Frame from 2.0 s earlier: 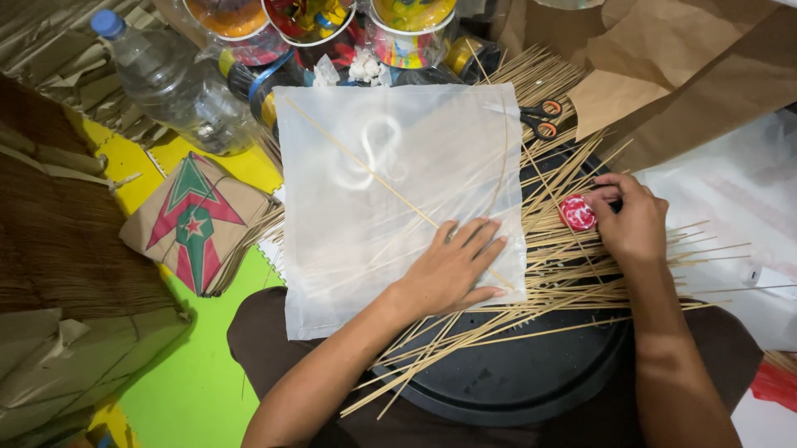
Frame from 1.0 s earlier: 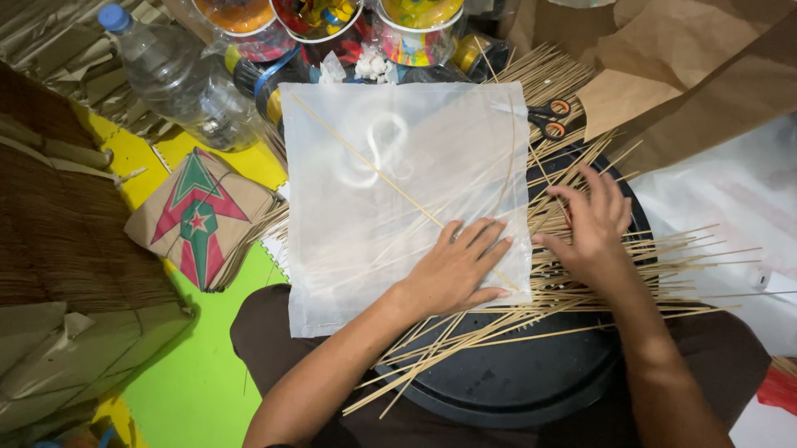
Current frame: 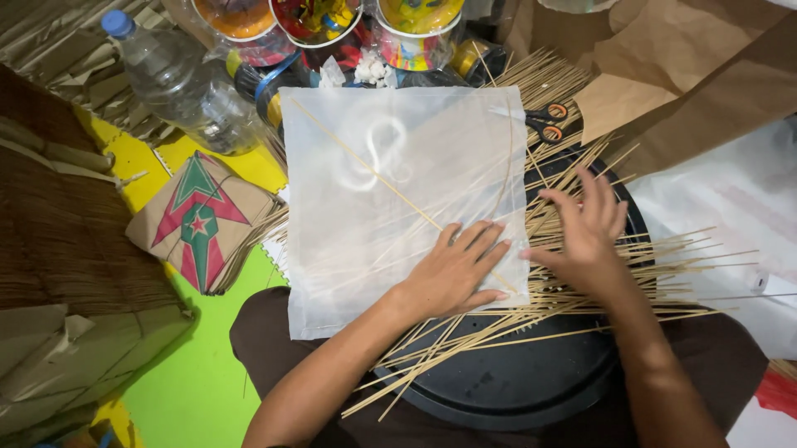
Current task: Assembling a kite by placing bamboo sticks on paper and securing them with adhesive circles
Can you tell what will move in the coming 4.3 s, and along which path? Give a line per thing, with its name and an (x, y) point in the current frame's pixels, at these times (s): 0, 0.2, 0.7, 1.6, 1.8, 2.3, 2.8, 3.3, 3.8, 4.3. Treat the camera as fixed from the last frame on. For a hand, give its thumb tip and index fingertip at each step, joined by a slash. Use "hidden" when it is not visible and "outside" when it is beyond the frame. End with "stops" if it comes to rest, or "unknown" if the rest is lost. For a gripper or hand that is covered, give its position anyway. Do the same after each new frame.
right hand: (519, 256)/(541, 193) (526, 252)/(545, 191) (601, 214)/(608, 192) (605, 212)/(609, 190) (620, 205)/(617, 189) (521, 232)/(543, 179) (519, 236)/(545, 177) (527, 233)/(555, 168) (591, 210)/(601, 203) (599, 212)/(595, 207)

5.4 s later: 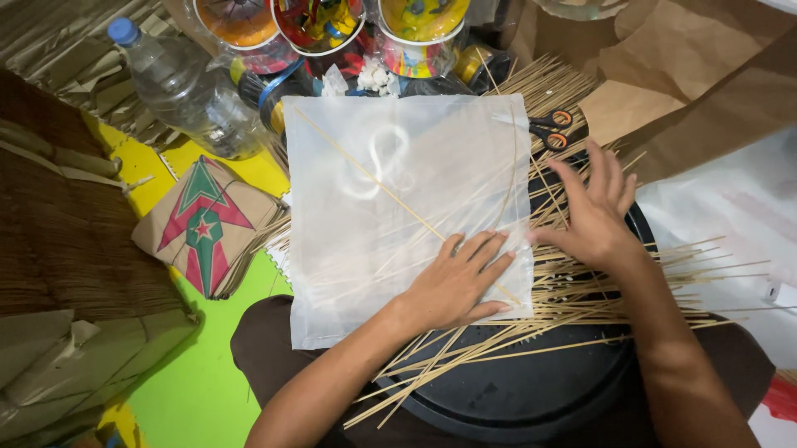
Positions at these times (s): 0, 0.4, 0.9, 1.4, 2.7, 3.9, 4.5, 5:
translucent white kite with bamboo frame: (410, 219) (411, 220) (411, 220) (410, 219) (410, 219) (411, 219) (412, 216) (412, 243)
right hand: (526, 237)/(549, 162) (532, 231)/(548, 145) (524, 257)/(537, 165) (523, 267)/(532, 177) (616, 217)/(618, 195) (533, 223)/(534, 132) (536, 218)/(542, 175) (533, 254)/(548, 202)

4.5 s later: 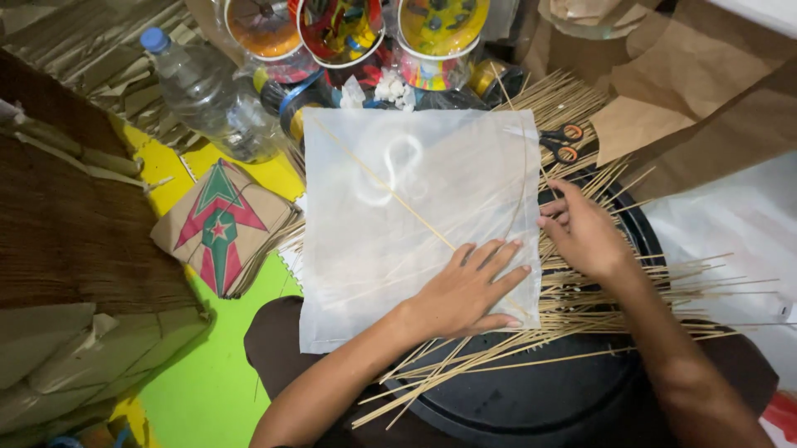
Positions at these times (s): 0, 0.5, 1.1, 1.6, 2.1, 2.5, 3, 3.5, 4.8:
translucent white kite with bamboo frame: (421, 227) (421, 253) (420, 235) (422, 235) (422, 230) (419, 231) (418, 235) stops
left hand: (513, 324)/(526, 268) (518, 306)/(524, 253) (520, 331)/(527, 271) (519, 332)/(530, 268) (517, 328)/(529, 263) (515, 329)/(526, 264) (525, 329)/(531, 261) (526, 316)/(526, 252) (527, 318)/(526, 253)
right hand: (543, 229)/(550, 188) (540, 265)/(554, 215) (567, 272)/(584, 232) (539, 269)/(588, 226) (535, 273)/(587, 215) (539, 287)/(581, 220) (596, 257)/(629, 210) (616, 239)/(630, 209) (531, 245)/(557, 180)

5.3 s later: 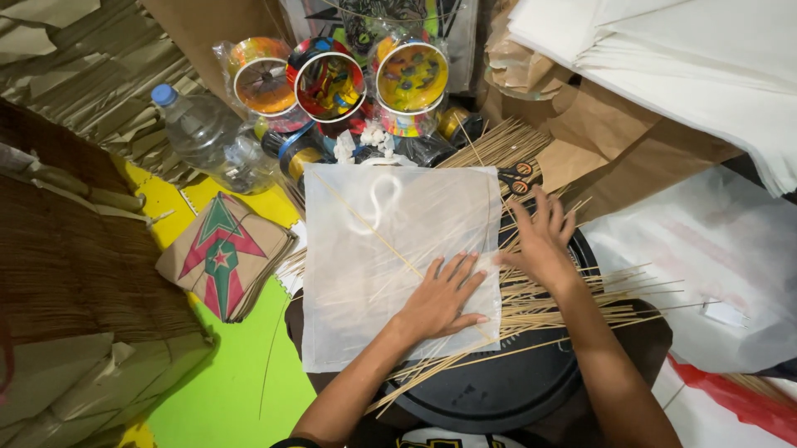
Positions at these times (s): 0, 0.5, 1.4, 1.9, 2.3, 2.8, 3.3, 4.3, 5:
right hand: (497, 261)/(512, 202) (566, 253)/(571, 232) (510, 265)/(523, 226) (492, 261)/(498, 209) (493, 266)/(495, 205) (493, 262)/(497, 191) (507, 242)/(509, 188) (494, 264)/(501, 236) (503, 265)/(509, 234)

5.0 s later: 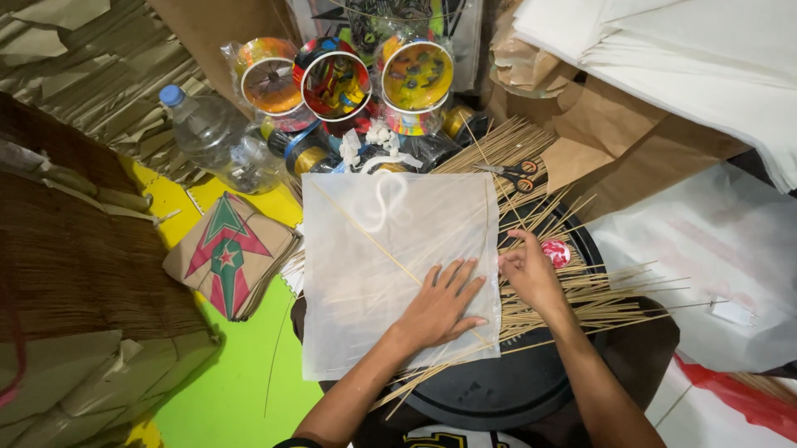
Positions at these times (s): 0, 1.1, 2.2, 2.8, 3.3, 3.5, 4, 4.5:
translucent white kite with bamboo frame: (401, 273) (401, 271) (402, 271) (395, 272) (386, 269) (380, 267) stops
left hand: (484, 322)/(485, 276) (484, 323)/(485, 277) (489, 312)/(488, 261) (476, 291)/(474, 246) (459, 272)/(462, 236) (456, 265)/(458, 231) (450, 259)/(452, 223) (448, 259)/(450, 224)
right hand: (505, 266)/(511, 235) (511, 272)/(513, 243) (569, 254)/(572, 233) (534, 240)/(542, 216) (504, 235)/(511, 213) (497, 232)/(503, 210) (463, 228)/(467, 187) (457, 216)/(461, 172)

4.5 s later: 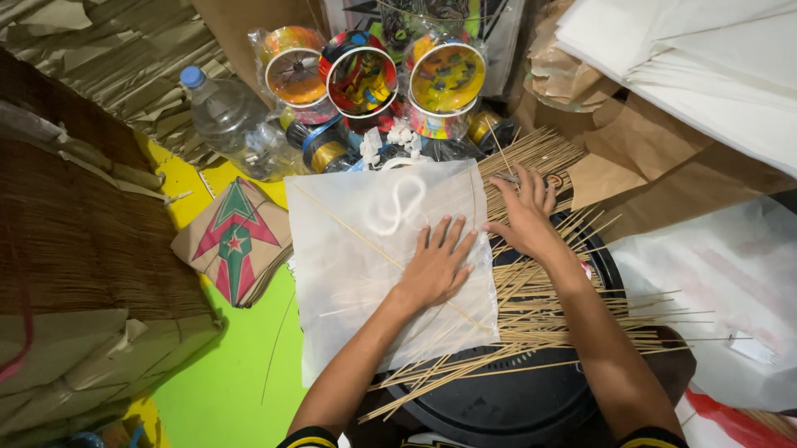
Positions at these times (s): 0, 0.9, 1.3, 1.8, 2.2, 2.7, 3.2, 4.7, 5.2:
right hand: (483, 225)/(493, 180) (484, 244)/(488, 181) (483, 238)/(485, 175) (594, 237)/(598, 210) (584, 278)/(593, 252) (586, 253)/(599, 234) (481, 236)/(489, 185) (490, 229)/(506, 173) (483, 243)/(495, 180)

